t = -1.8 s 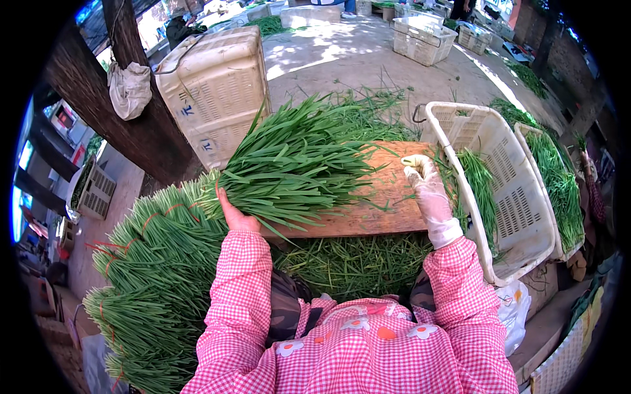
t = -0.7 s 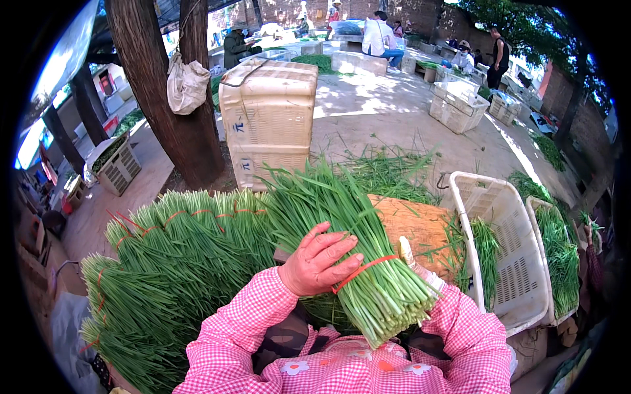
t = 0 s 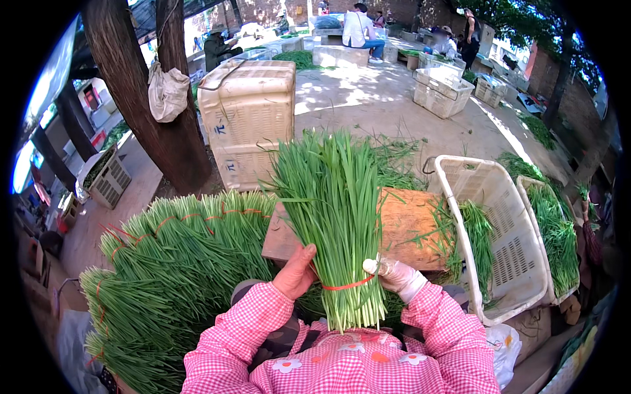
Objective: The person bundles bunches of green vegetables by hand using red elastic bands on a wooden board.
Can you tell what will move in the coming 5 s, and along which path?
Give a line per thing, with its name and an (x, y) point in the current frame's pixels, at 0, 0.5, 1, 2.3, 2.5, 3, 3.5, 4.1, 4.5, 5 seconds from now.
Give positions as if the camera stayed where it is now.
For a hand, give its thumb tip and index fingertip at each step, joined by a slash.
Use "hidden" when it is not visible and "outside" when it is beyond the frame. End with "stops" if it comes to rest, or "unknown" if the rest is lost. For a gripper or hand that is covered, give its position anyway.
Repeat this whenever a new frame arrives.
bunch of green chives with red band: (335, 227) (339, 164) (334, 181) (350, 227) (336, 229) (338, 230) (338, 233) (338, 233) (347, 238) (350, 239)
left hand: (314, 247)/(325, 238) (329, 184)/(322, 159) (336, 217)/(333, 205) (317, 228)/(319, 223) (311, 228)/(315, 226) (312, 230)/(317, 227) (313, 234)/(322, 231) (314, 235)/(319, 231) (330, 245)/(330, 236) (335, 248)/(334, 239)
right hand: (366, 266)/(349, 251) (354, 201)/(357, 166) (346, 230)/(347, 210) (391, 227)/(388, 220) (439, 206)/(434, 199) (374, 241)/(369, 229) (367, 237)/(369, 226) (435, 203)/(434, 192) (396, 215)/(405, 203) (407, 216)/(417, 193)

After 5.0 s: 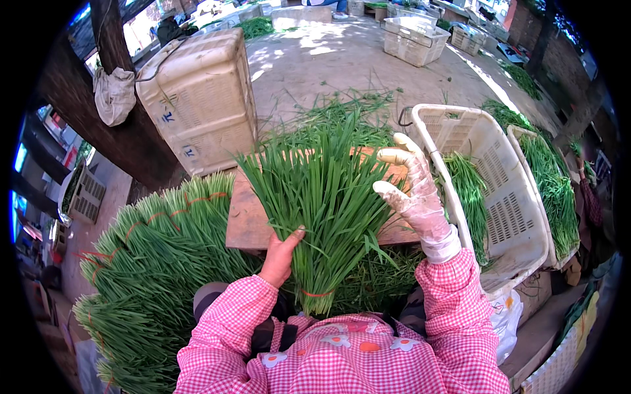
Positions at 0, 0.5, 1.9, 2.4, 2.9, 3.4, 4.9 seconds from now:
bunch of green chives with red band: (317, 217) (320, 219) (305, 207) (308, 211) (316, 209) (316, 208) (306, 200)
left hand: (301, 230)/(300, 219) (300, 230)/(300, 218) (276, 209)/(282, 204) (290, 214)/(297, 208) (300, 220)/(305, 214) (302, 220)/(305, 212) (252, 202)/(274, 194)
right hand: (377, 188)/(388, 156) (422, 155)/(417, 146) (350, 218)/(357, 192) (307, 175)/(298, 153) (297, 144)/(299, 123) (288, 158)/(294, 147) (338, 210)/(346, 195)

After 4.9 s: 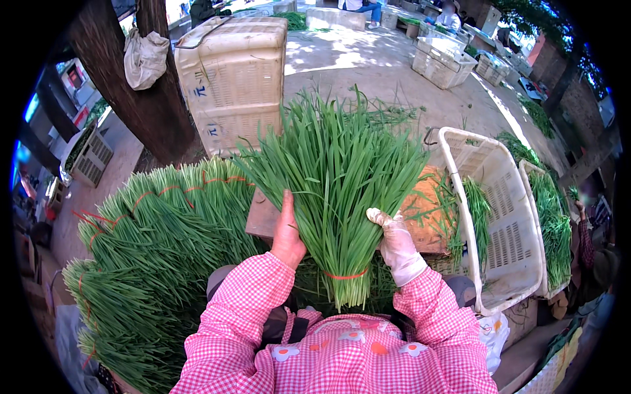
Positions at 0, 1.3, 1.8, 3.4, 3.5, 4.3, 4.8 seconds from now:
bunch of green chives with red band: (340, 197) (342, 210) (340, 210) (336, 208) stops
left hand: (287, 190)/(306, 186) (323, 222)/(317, 206) (324, 226)/(321, 209) (320, 227)/(321, 213) (319, 226)/(320, 213) (322, 228)/(326, 220) (327, 228)/(325, 207)
right hand: (371, 211)/(377, 199) (398, 197)/(415, 186) (362, 211)/(359, 196) (374, 192)/(375, 189) (375, 192)/(376, 188) (352, 174)/(361, 172) (388, 151)/(384, 149)

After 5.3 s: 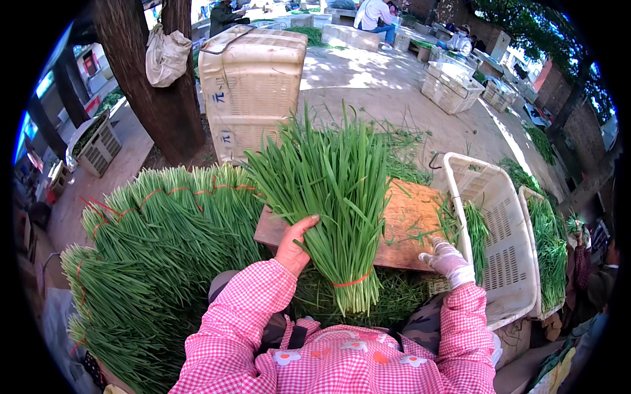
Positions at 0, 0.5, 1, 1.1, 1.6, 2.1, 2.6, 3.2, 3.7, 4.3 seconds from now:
bunch of green chives with red band: (333, 212) (335, 216) (339, 217) (340, 217) (349, 223) (330, 221) (353, 221) (370, 253) (359, 247) (354, 253)
left hand: (313, 217)/(318, 213) (316, 224)/(321, 216) (323, 230)/(322, 221) (326, 232)/(323, 220) (338, 239)/(335, 219) (299, 208)/(308, 203) (297, 199)/(315, 190) (352, 291)/(393, 250) (351, 258)/(344, 206) (352, 264)/(340, 217)
right hand: (421, 250)/(433, 239) (381, 211)/(383, 198) (451, 194)/(445, 176) (430, 199)/(438, 172) (389, 202)/(388, 199) (401, 247)/(388, 252) (394, 236)/(371, 232) (411, 236)/(379, 242) (435, 236)/(423, 206) (361, 249)/(378, 213)

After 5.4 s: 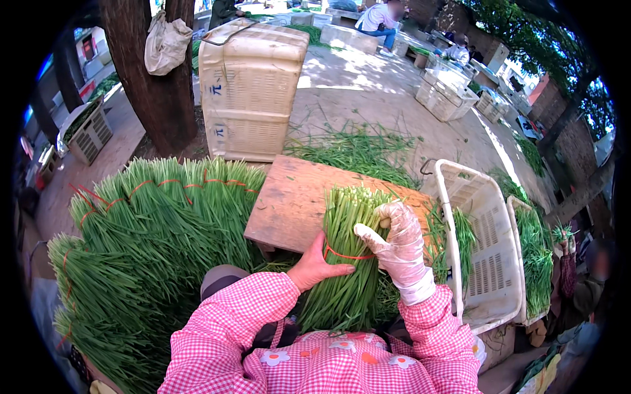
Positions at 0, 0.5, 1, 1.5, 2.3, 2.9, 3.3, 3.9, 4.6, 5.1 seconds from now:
bunch of green chives with red band: (347, 264) (350, 270) (352, 269) (352, 265) (332, 237) (324, 226) (278, 173) (297, 185) (303, 192) (309, 199)
left hand: (353, 270)/(342, 224) (353, 279)/(348, 233) (356, 280)/(346, 233) (353, 275)/(343, 227) (322, 225)/(314, 194) (305, 209)/(310, 194) (240, 165)/(245, 160) (253, 165)/(260, 161) (260, 171)/(272, 165) (269, 182)/(281, 173)
right hand: (361, 232)/(380, 217) (362, 234)/(375, 225) (368, 237)/(377, 211) (442, 195)/(434, 202) (354, 271)/(370, 231) (350, 253)/(366, 204) (397, 237)/(402, 221) (380, 231)/(385, 219) (406, 279)/(394, 270) (412, 219)/(417, 206)

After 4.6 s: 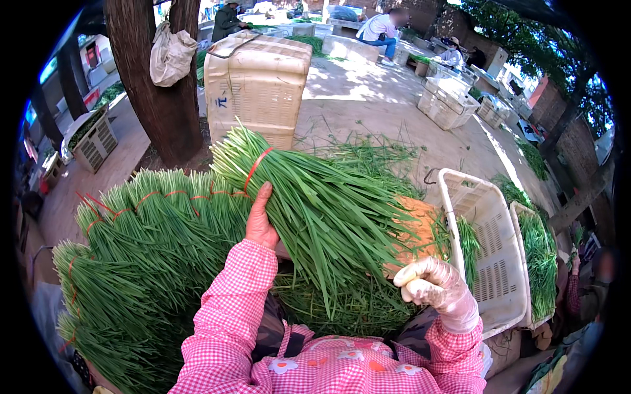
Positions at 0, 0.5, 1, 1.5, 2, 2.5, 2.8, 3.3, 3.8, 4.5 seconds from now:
bunch of green chives with red band: (311, 205) (317, 212) (318, 210) (311, 211) (300, 204) (304, 206) (309, 206) (306, 207) (307, 208) (332, 237)
left hand: (269, 185)/(280, 179) (278, 195)/(290, 186) (303, 204)/(300, 184) (285, 192)/(284, 179) (249, 182)/(261, 177) (251, 183)/(263, 179) (254, 183)/(265, 180) (269, 190)/(275, 186) (294, 197)/(283, 182) (336, 237)/(323, 207)
right hand: (412, 288)/(400, 280) (417, 230)/(422, 218) (337, 272)/(351, 261) (391, 250)/(397, 249) (430, 251)/(425, 247) (459, 243)/(446, 245) (386, 278)/(389, 267) (381, 275)/(381, 265) (353, 219)/(356, 226) (344, 238)/(362, 202)

